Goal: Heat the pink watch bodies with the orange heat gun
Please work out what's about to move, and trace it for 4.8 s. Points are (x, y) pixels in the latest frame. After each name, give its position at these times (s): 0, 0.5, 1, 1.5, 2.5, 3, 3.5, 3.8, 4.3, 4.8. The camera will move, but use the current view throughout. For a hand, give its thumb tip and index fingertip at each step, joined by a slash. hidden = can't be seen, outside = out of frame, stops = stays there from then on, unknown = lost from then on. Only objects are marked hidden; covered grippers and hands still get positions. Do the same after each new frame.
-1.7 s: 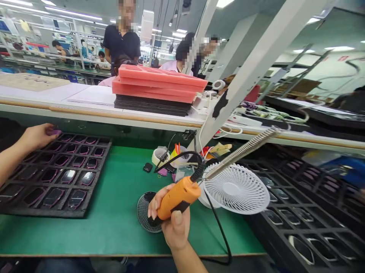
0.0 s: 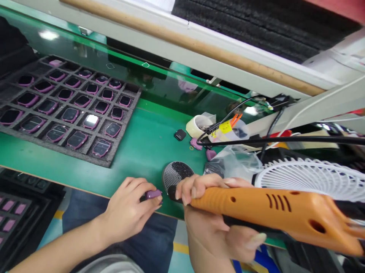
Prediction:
orange heat gun: (262, 209) (242, 203) (228, 202) (253, 208) (247, 194) (248, 206) (238, 201) (228, 201) (255, 205) (246, 193)
left hand: (157, 202)/(162, 198) (157, 202)/(160, 199) (157, 201)/(161, 199) (158, 203)/(161, 197) (159, 209)/(161, 201) (160, 209)/(162, 200) (161, 209)/(162, 200) (161, 209)/(162, 201) (162, 212)/(160, 200) (158, 209)/(159, 199)
right hand: (273, 238)/(231, 185) (247, 231)/(212, 182) (231, 238)/(205, 183) (258, 232)/(217, 184) (257, 218)/(222, 179) (263, 239)/(217, 186) (250, 236)/(209, 184) (230, 229)/(203, 185) (260, 230)/(218, 183) (255, 215)/(220, 178)

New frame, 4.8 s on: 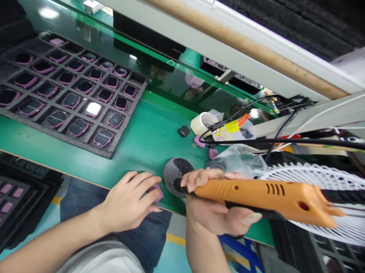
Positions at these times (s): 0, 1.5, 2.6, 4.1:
orange heat gun: (257, 194) (247, 205) (268, 201) (258, 203)
right hand: (265, 218)/(228, 177) (265, 238)/(216, 183) (278, 223)/(232, 180) (267, 226)/(225, 183)

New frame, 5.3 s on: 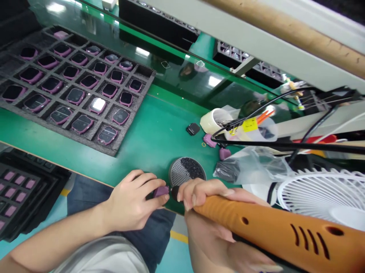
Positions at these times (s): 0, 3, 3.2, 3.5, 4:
orange heat gun: (274, 231) (271, 221) (284, 216) (323, 218) (301, 206)
pink watch body: (160, 192) hidden hidden (73, 33) (73, 33)
pink watch body: (60, 34) hidden (156, 190) (157, 185) (158, 185)
right hand: (287, 270)/(229, 196) outside/(225, 195) outside/(236, 189) (295, 220)/(292, 190) (300, 223)/(261, 179)

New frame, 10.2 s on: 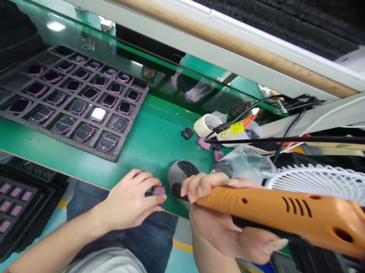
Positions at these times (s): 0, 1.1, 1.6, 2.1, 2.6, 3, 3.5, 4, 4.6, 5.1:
orange heat gun: (274, 210) (239, 199) (272, 208) (261, 193) (260, 194) (264, 197) (260, 195) (267, 210) (251, 203) (243, 199)
left hand: (162, 206)/(166, 198) (163, 205)/(166, 197) (162, 208)/(164, 195) (157, 199)/(160, 194) (158, 198)/(164, 194) (159, 198)/(163, 193) stops
right hand: (306, 245)/(234, 185) (272, 248)/(209, 179) (286, 238)/(229, 182) (274, 214)/(230, 177) (272, 217)/(229, 177) (274, 219)/(231, 176) (278, 221)/(233, 178) (308, 252)/(229, 186) (292, 247)/(219, 182) (255, 235)/(211, 179)

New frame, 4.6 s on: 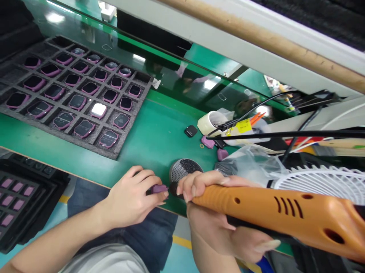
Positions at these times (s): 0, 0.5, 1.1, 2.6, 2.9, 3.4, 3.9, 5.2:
orange heat gun: (265, 209) (257, 205) (306, 211) (273, 208) (266, 210) (251, 211) (302, 230) hidden
pink watch body: (159, 189) (159, 189) (157, 186) (160, 190) (160, 189) (160, 188) (159, 194) (33, 37)
left hand: (162, 199)/(166, 196) (163, 198)/(166, 195) (159, 200)/(167, 192) (164, 205)/(168, 195) (164, 205)/(167, 195) (165, 205)/(166, 196) (157, 198)/(165, 191) (45, 33)/(36, 28)
right hand: (315, 262)/(228, 185) (273, 247)/(220, 182) (306, 234)/(255, 179) (289, 236)/(237, 184) (295, 247)/(231, 185) (252, 243)/(215, 186) (311, 262)/(241, 201) unknown

